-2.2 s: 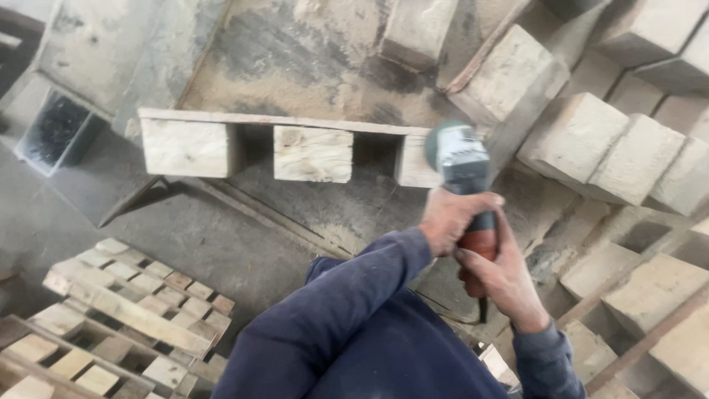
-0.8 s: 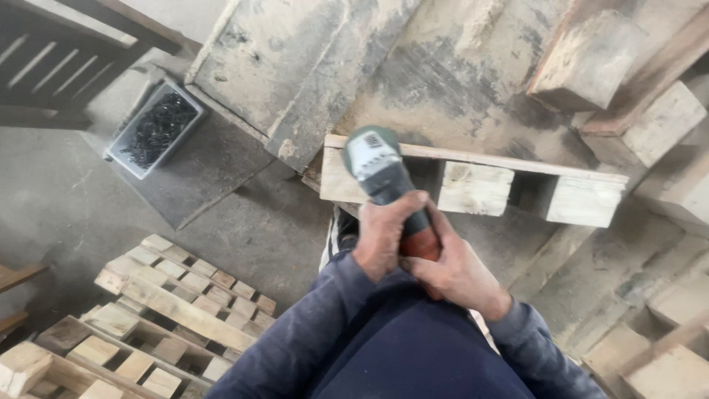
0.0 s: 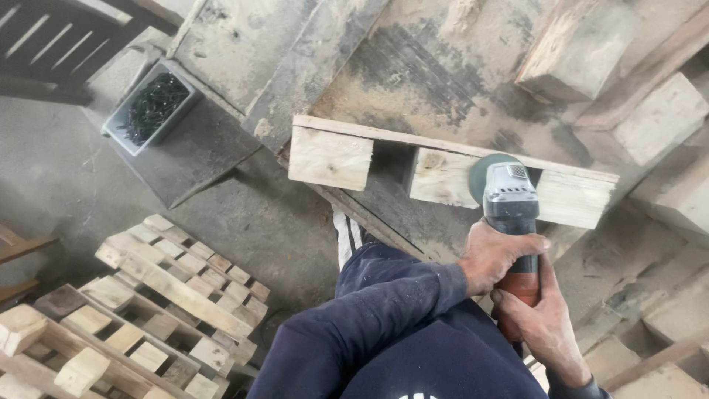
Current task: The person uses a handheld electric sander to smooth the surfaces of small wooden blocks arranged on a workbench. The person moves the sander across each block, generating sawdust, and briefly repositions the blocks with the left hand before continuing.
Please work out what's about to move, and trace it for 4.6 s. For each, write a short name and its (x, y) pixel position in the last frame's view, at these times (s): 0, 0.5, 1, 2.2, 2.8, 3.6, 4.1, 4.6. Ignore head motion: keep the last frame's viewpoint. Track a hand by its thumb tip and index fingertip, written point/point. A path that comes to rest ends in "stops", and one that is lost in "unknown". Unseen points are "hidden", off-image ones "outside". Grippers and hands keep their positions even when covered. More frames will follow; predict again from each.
red and gray electric sander: (513, 227) (400, 208) (342, 209) (556, 274) (647, 321) (660, 327) (579, 290) (548, 275)
wooden plank with three attached blocks: (450, 174) (450, 174) (450, 174) (450, 174) (442, 171) (493, 115) (389, 153) (379, 146)
left hand: (543, 244)/(532, 234) (429, 215)/(416, 201) (367, 213)/(358, 202) (515, 280)/(493, 241) (547, 219)/(585, 158) (346, 80)/(322, 49) (235, 150)/(271, 106) (366, 193)/(403, 115)
right hand: (500, 295)/(527, 251) (416, 282)/(434, 222) (371, 282)/(375, 213) (530, 288)/(549, 264) (627, 328)/(612, 309) (638, 335)/(627, 313) (554, 307)/(552, 281) (518, 290)/(522, 266)

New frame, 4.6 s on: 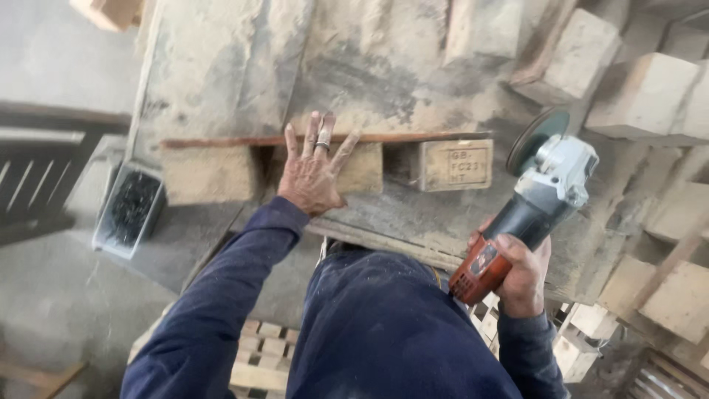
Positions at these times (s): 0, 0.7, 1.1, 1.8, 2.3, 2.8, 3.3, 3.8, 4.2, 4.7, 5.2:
red and gray electric sander: (523, 218) (578, 241) (573, 228) (552, 235) (576, 247) (521, 244) (394, 207) (313, 199) (291, 212) (349, 194) (304, 207)
wooden plank with three attached blocks: (343, 163) (406, 156) (382, 177) (420, 157) (421, 165) (410, 156) stops
left hand: (347, 208)/(353, 130) (406, 197)/(412, 125) (375, 203)/(390, 144) (414, 180)/(424, 119) (416, 195)/(419, 128) (496, 266)/(468, 232) (416, 214)/(413, 202) (329, 203)/(338, 198) (306, 209)/(317, 204) (366, 193)/(373, 191) (319, 205)/(329, 200)
right hand: (503, 241)/(501, 219) (558, 261)/(553, 243) (557, 246)/(539, 231) (536, 254)/(527, 234) (555, 267)/(548, 247) (500, 265)/(518, 229) (400, 258)/(407, 197) (329, 255)/(338, 194) (313, 263)/(315, 202) (371, 244)/(373, 196) (336, 256)/(336, 195)

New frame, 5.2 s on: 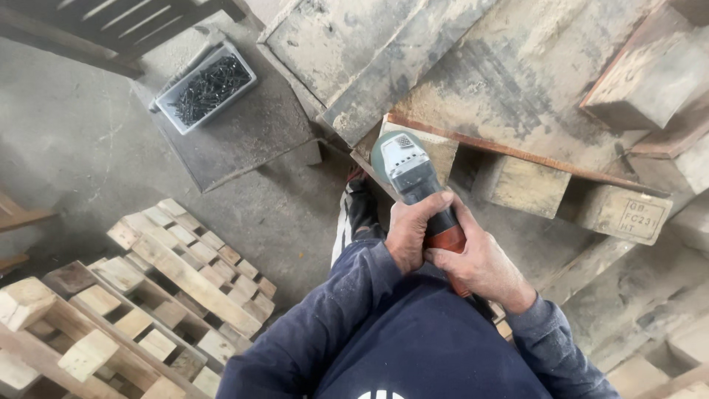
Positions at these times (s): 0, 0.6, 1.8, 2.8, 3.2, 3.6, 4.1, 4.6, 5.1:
red and gray electric sander: (421, 193) (434, 207) (486, 220) (405, 245) (434, 264) (450, 275) (474, 284) (408, 247) (405, 231)
left hand: (445, 200)/(448, 200) (457, 216)/(458, 213) (510, 229)/(507, 225) (424, 266)/(426, 254) (451, 289)/(454, 278) (468, 301)/(468, 287) (492, 314)/(492, 300) (425, 267)/(428, 256) (427, 249)/(431, 243)
right hand: (434, 256)/(452, 197) (431, 267)/(457, 211) (486, 278)/(497, 228) (391, 303)/(435, 250) (409, 316)/(458, 269) (425, 324)/(470, 280) (442, 331)/(488, 295) (391, 302)/(434, 250) (389, 292)/(425, 245)

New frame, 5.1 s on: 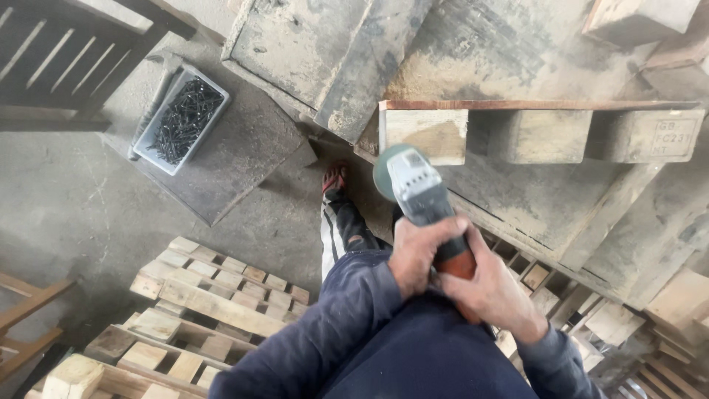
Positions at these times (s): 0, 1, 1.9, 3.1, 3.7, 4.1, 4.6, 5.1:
red and gray electric sander: (429, 211) (424, 192) (470, 213) (460, 199) (478, 204) (494, 208) (523, 208) (442, 214)
left hand: (461, 222)/(460, 214) (452, 212)/(451, 205) (497, 231)/(492, 218) (487, 214)/(486, 204) (509, 219)/(504, 208) (524, 223)/(517, 213) (551, 231)/(545, 223) (471, 226)/(468, 215)
right hand: (435, 278)/(451, 216) (429, 266)/(447, 213) (465, 273)/(493, 218) (460, 266)/(495, 198) (476, 266)/(512, 201) (489, 268)/(526, 208) (508, 274)/(540, 224) (451, 281)/(473, 211)

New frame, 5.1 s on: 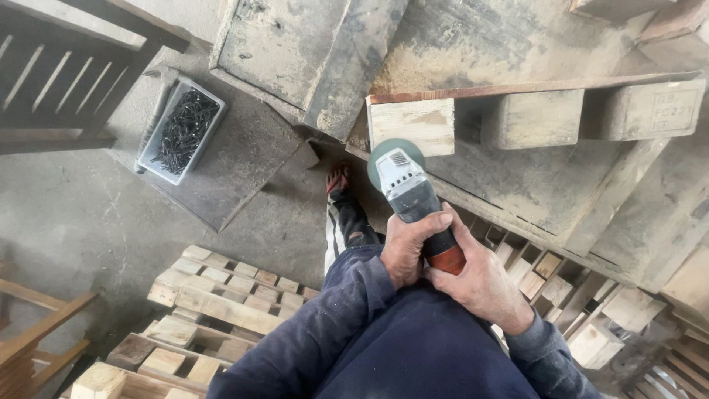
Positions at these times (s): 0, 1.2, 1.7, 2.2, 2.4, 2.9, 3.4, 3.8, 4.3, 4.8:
red and gray electric sander: (417, 206) (464, 199) (430, 194) (458, 200) (464, 199) (480, 197) (484, 192) (399, 164) (447, 174) (468, 178)
left hand: (443, 215)/(442, 205) (498, 216)/(493, 208) (457, 203)/(457, 198) (486, 211)/(484, 204) (493, 211)/(490, 205) (510, 209)/(506, 202) (515, 204)/(508, 197) (428, 171)/(425, 166) (479, 183)/(475, 179) (501, 188)/(496, 185)
right hand: (429, 271)/(448, 201) (469, 270)/(486, 212) (443, 263)/(462, 192) (459, 263)/(486, 199) (463, 263)/(491, 199) (481, 260)/(510, 199) (479, 257)/(503, 205) (414, 234)/(430, 165) (452, 238)/(477, 176) (467, 241)/(499, 180)

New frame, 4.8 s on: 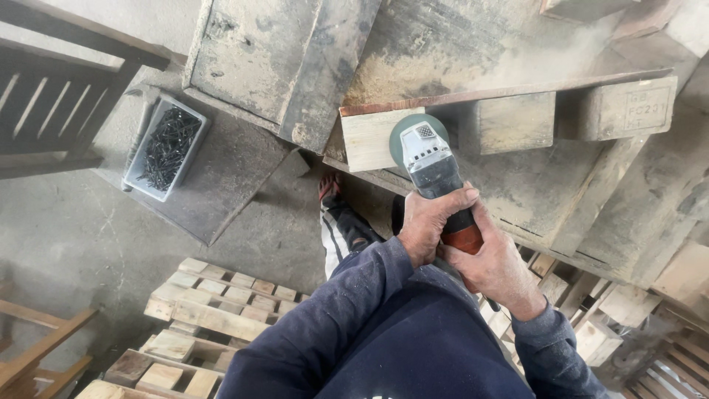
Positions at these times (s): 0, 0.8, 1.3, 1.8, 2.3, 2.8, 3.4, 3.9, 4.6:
red and gray electric sander: (439, 183) (372, 179) (395, 178) (428, 174) (440, 173) (353, 149) (455, 155) (384, 125) (447, 124)
left hand: (470, 193)/(467, 188) (398, 183)/(399, 181) (422, 182)/(422, 180) (457, 179)/(455, 176) (468, 186)/(466, 183) (376, 155)/(382, 155) (482, 166)/(480, 165) (408, 131)/(409, 125) (478, 129)/(467, 119)
right hand: (440, 246)/(471, 183) (393, 249)/(407, 179) (409, 243)/(430, 178) (436, 240)/(459, 178) (435, 241)/(465, 184) (372, 221)/(391, 151) (445, 224)/(484, 161) (403, 192)/(411, 119) (460, 186)/(473, 123)

